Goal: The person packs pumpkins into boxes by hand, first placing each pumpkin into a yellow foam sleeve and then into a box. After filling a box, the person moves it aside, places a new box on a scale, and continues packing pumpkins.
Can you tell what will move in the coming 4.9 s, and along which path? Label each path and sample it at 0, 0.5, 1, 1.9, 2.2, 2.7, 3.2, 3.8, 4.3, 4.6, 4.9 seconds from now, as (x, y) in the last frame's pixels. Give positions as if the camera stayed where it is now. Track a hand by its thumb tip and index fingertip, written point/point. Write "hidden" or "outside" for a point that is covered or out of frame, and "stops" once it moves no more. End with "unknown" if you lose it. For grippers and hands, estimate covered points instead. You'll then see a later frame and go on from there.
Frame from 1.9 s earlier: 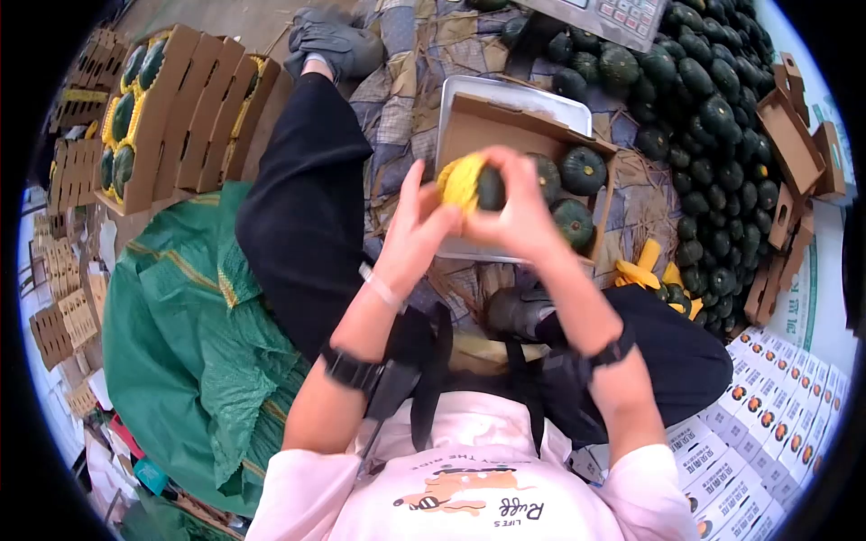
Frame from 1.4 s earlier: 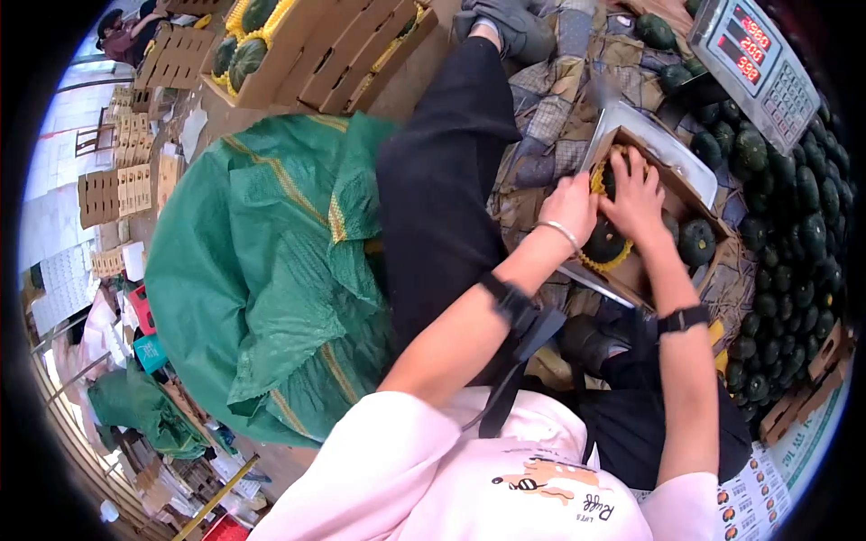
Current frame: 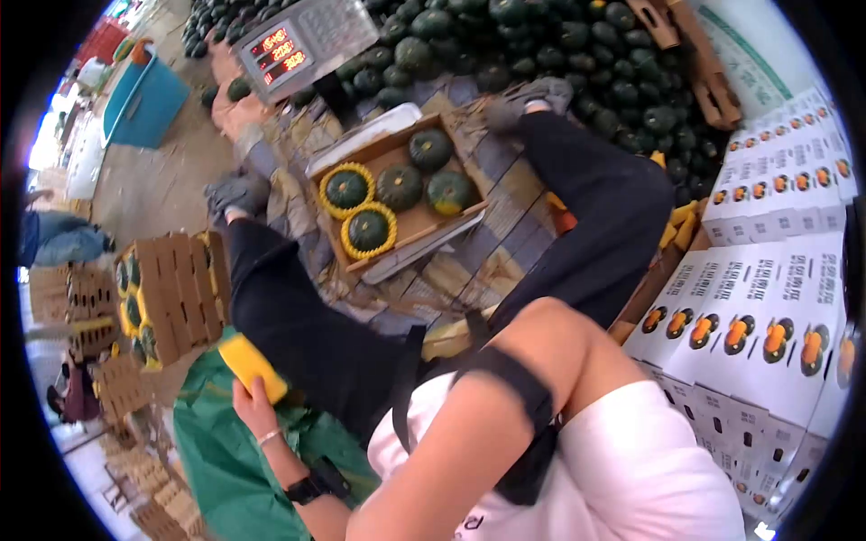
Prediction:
striped green pumpkin: (399, 187) (399, 187) (399, 187) (399, 187) (381, 256) (373, 266) (379, 243) (387, 182) stops
yellow foam sleeve: (252, 368) (412, 290) (365, 284) (398, 189) (368, 240) (362, 262) (360, 246) (385, 180) (390, 188) stops
yellow foam sleeve: hidden hidden hidden hidden hidden hidden hidden hidden (504, 174) (430, 250) (405, 286)
left hand: (259, 376)/(258, 378) (400, 275)/(406, 266) (349, 270)/(362, 247) (385, 197)/(389, 200) (333, 234)/(344, 226) (359, 281)/(345, 250) (385, 255)/(344, 231) (377, 230)/(352, 201) (386, 258)/(369, 230) (431, 244)/(430, 234) (366, 265)/(388, 253)
right hand: outside (421, 255)/(420, 237) (390, 270)/(382, 258) (391, 165)/(394, 157) (386, 205)/(397, 209) (383, 271)/(377, 220) (388, 277)/(354, 230) (408, 193)/(397, 166) (514, 170)/(509, 166) (434, 216)/(427, 196) (416, 271)/(408, 255)

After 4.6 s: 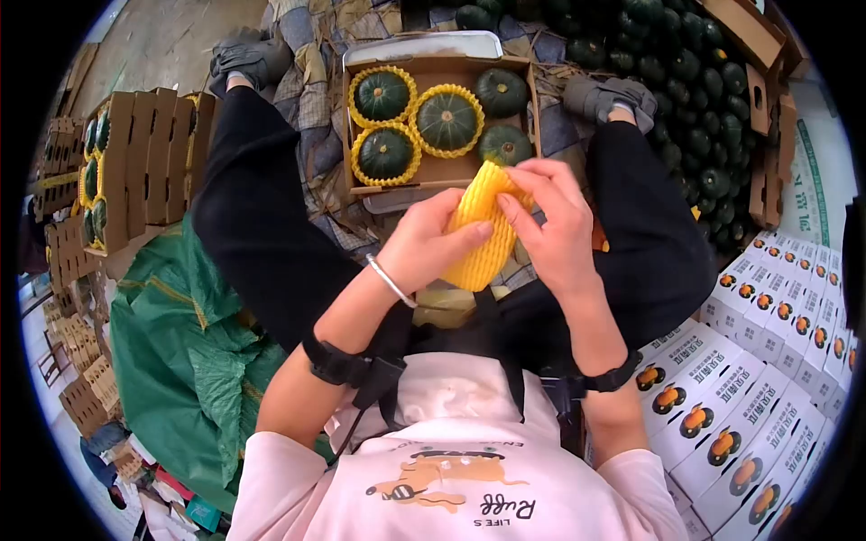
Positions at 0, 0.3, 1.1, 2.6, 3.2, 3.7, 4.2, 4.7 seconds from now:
green pumpkin with yellow patch: (505, 146) (505, 146) (505, 146) (439, 213) (501, 142) stops
yellow foam sleeve: (482, 227) (444, 269) (462, 258) (418, 209) (490, 139) (507, 146) stops
yellow foam sleeve: hidden hidden hidden hidden hidden hidden (713, 261) (474, 264)
left hand: (491, 226)/(486, 206) (404, 225)/(434, 215) (424, 186)/(470, 190) (453, 247)/(391, 159) (459, 149)/(475, 111) (414, 152)/(415, 112) (459, 196)/(464, 151) (457, 259)/(455, 216)
right hand: (512, 195)/(513, 166) (472, 263)/(464, 233) (508, 263)/(490, 246) (430, 270)/(426, 175) (489, 162)/(489, 122) (725, 251)/(730, 249) (692, 275)/(696, 267) (495, 222)/(502, 190)

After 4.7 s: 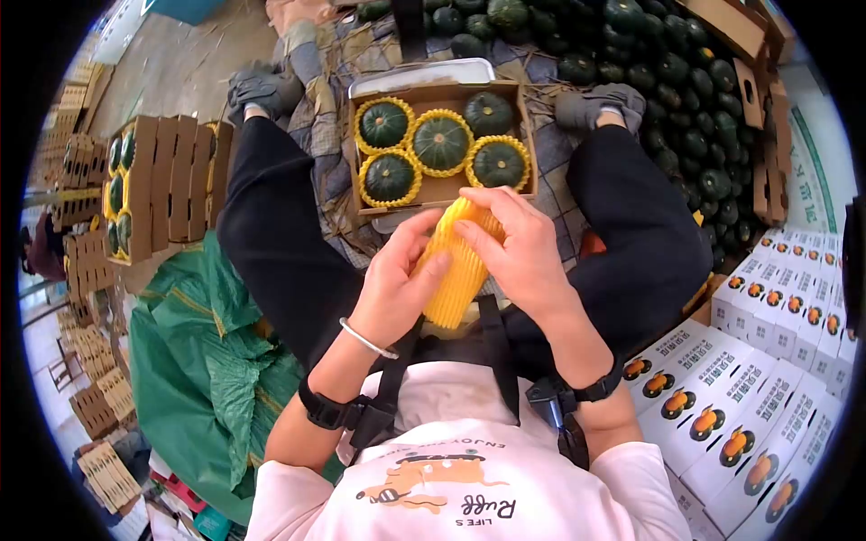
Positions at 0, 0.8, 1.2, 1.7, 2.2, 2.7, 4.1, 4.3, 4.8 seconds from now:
dark green pumpkin: (489, 114) (489, 114) (489, 114) (460, 195) (433, 206) (452, 185) (491, 115) stops
yellow foam sleeve: (459, 264) (441, 227) (500, 130) (457, 180) (433, 201) (434, 182) (491, 116) stops
left hand: (445, 261)/(443, 224) (395, 185)/(430, 166) (485, 135)/(484, 142) (417, 147)/(440, 141) (416, 216)/(398, 171) (451, 200)/(411, 146) (410, 229)/(412, 217) (409, 237)/(411, 226) (448, 270)/(450, 256)
right hand: (474, 225)/(479, 196) (477, 241)/(475, 215) (502, 97)/(502, 98) (487, 137)/(492, 151) (448, 226)/(454, 161) (435, 216)/(433, 148) (554, 345)/(580, 341) (577, 361)/(593, 351) (544, 369)/(536, 365)

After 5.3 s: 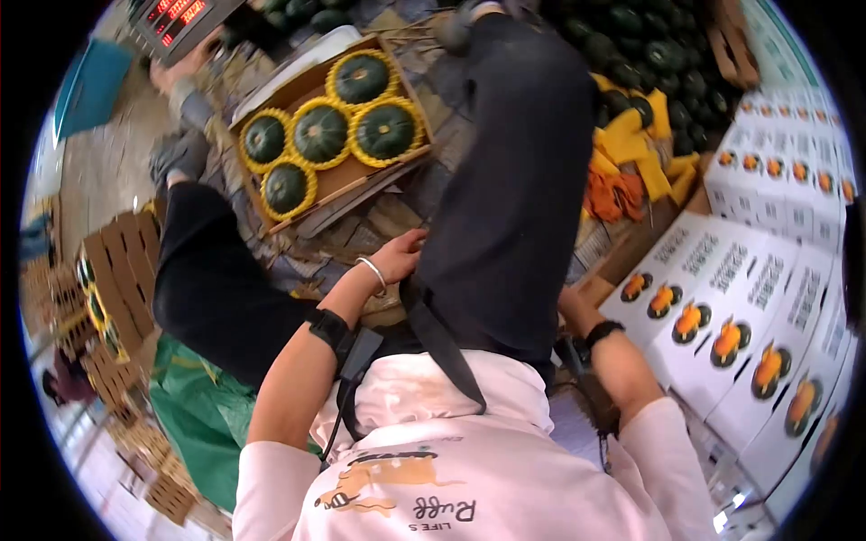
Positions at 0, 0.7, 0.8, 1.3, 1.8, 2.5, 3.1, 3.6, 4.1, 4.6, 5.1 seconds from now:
yellow foam sleeve: hidden (653, 156) (311, 210) (321, 168) (322, 218) (273, 284) (272, 280) (315, 179) (280, 200) stops
yellow foam sleeve: hidden (703, 327) (441, 347) (352, 290) (299, 291) (251, 276) (251, 276) (251, 276) (298, 263) (211, 330) (191, 321)
yellow foam sleeve: hidden (792, 236) (586, 202) (410, 230) hidden hidden hidden (425, 245) stops
white foam sheet: hidden (814, 137) (452, 51) (418, 270) (381, 214) stops
left hand: (429, 253)/(432, 233) (292, 234)/(305, 211) (263, 255)/(282, 219) (322, 272)/(313, 267) (275, 294)/(259, 269) (261, 275)/(280, 269) (272, 273)/(269, 249) (333, 285)/(333, 274) (338, 271)/(335, 241) (271, 281)/(284, 273) (260, 284)/(250, 241)
right hand: (509, 284)/(506, 285) (659, 234)/(659, 182) (459, 258)/(449, 175) (394, 241)/(375, 231) (353, 217)/(344, 207) (284, 254)/(279, 231) (286, 282)/(284, 231) (331, 173)/(325, 167) (360, 232)/(355, 190) (277, 265)/(279, 245) (274, 281)/(273, 252)

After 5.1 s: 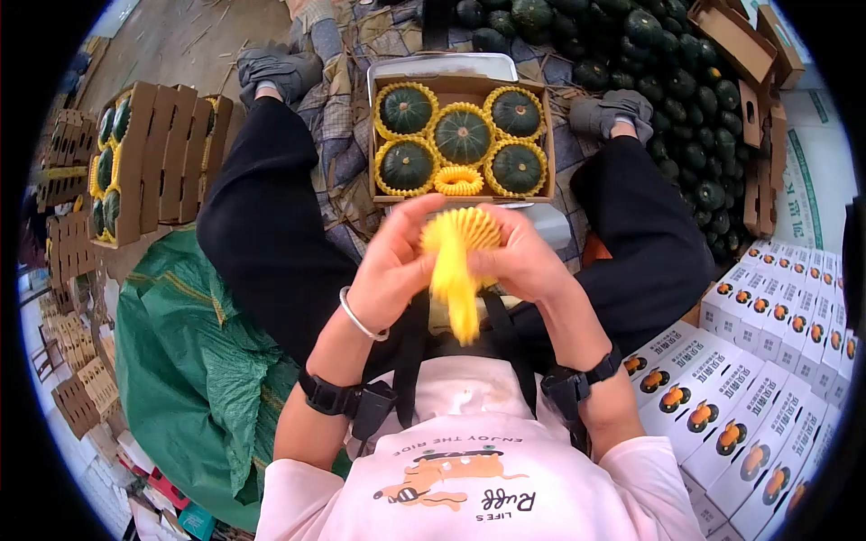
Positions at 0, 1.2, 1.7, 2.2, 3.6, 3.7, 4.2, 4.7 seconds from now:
dark green pumpkin: (406, 110) (406, 110) (77, 193) hidden hidden hidden hidden hidden
dark green pumpkin in yellow sleeve: (406, 165) (411, 168) (114, 230) hidden hidden hidden hidden hidden
striped green pumpkin: (461, 137) (466, 141) (107, 133) hidden hidden hidden hidden hidden
green pumpkin with yellow patch: (516, 168) (515, 162) (98, 80) hidden hidden hidden hidden hidden
yellow foam sleeve: (406, 111) (406, 111) (79, 194) hidden hidden hidden hidden hidden
yellow foam sleeve: (461, 137) (465, 139) (100, 139) hidden hidden hidden hidden hidden
yellow foam sleeve: (516, 169) (520, 174) (172, 50) hidden hidden hidden hidden hidden
yellow foam sleeve: (459, 180) (464, 185) (151, 160) hidden hidden hidden hidden hidden
yellow foam sleeve: (459, 260) (455, 82) (77, 115) hidden hidden hidden hidden hidden
open cardboard box: (461, 141) (464, 141) (122, 133) (112, 167) (103, 169) (103, 169) (103, 169) hidden
brown cardboard box: hidden hidden hidden hidden hidden hidden (731, 168) (661, 193)
left hand: (438, 251)/(433, 204) (392, 188)/(380, 157) (107, 291)/(104, 270) (102, 248)/(103, 246) (463, 187)/(459, 181) (462, 192)/(457, 185) (487, 197)/(486, 188) (525, 132)/(482, 101)
right hand: (467, 256)/(460, 228) (540, 143)/(541, 138) (484, 31)/(457, 10) (730, 312)/(730, 307) (733, 102)/(743, 105) (728, 99)/(737, 102) (707, 174)/(712, 170) (590, 209)/(579, 185)

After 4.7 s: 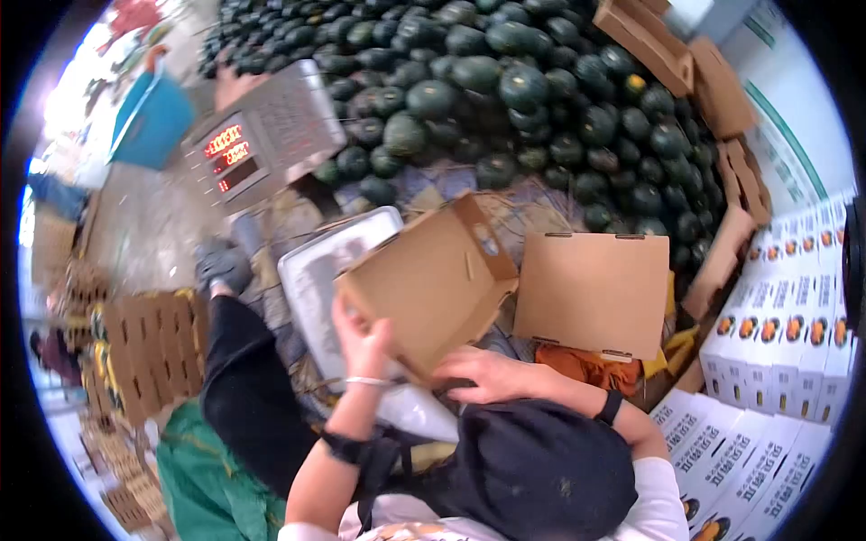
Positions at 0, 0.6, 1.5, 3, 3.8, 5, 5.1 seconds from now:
open cardboard box: (428, 287) (375, 272) (373, 273) (366, 290) (361, 295) stops
small dark green pumpkin: (497, 170) (489, 163) (328, 269) (309, 291) stops
large green pumpkin: (524, 87) (524, 87) (476, 202) hidden hidden hidden hidden
green pumpkin with orange patch: hidden hidden hidden (463, 120) (376, 338) hidden hidden
dark green pumpkin: hidden hidden hidden (427, 59) (412, 90) hidden hidden
left hand: (384, 320)/(347, 296) (312, 292)/(292, 271) (336, 283)/(323, 252) (306, 343)/(298, 321) (335, 314)/(376, 312) (345, 313)/(347, 301) (355, 313)/(356, 303)
right hand: (459, 381)/(444, 359) (481, 175)/(492, 151) (517, 181)/(459, 177) (472, 107)/(468, 99) (412, 113)/(419, 80) outside (512, 49)/(519, 43)

